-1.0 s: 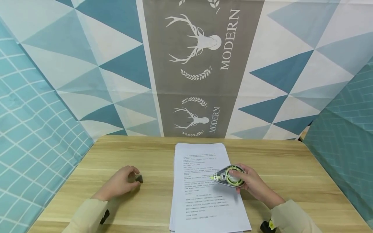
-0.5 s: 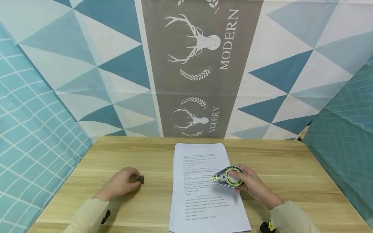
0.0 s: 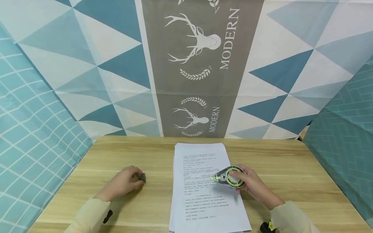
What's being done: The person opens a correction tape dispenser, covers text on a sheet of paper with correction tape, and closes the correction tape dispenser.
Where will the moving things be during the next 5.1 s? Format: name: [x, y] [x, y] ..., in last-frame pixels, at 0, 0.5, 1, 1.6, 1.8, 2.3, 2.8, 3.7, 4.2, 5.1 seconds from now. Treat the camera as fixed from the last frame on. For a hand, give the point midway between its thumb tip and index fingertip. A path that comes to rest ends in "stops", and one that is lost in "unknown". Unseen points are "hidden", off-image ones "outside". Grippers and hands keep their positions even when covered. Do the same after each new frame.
small dark gray cap: [142, 177] [155, 175] [170, 176] [183, 177] [187, 178] [197, 176] [199, 176] [201, 178] [203, 178] [205, 178]
left hand: [138, 182] [151, 180] [166, 181] [179, 181] [184, 182] [195, 181] [197, 180] [199, 182] [201, 182] [204, 182]
right hand: [226, 173] [226, 173] [225, 172] [224, 172] [223, 172] [224, 171] [224, 170] [222, 171] [219, 172] [219, 173]

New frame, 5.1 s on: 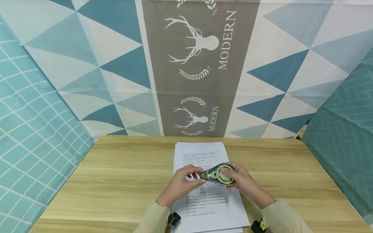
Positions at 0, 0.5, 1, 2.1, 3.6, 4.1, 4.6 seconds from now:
gray and green correction tape dispenser: [221, 175] [218, 178] [221, 179] [234, 176] [260, 166] stops
small dark gray cap: [204, 175] [202, 178] [204, 177] [217, 172] [253, 156] stops
left hand: [203, 179] [200, 182] [196, 183] [179, 203] [182, 203] stops
right hand: [217, 170] [217, 172] [218, 173] [232, 169] [265, 163] [267, 166] [267, 168]

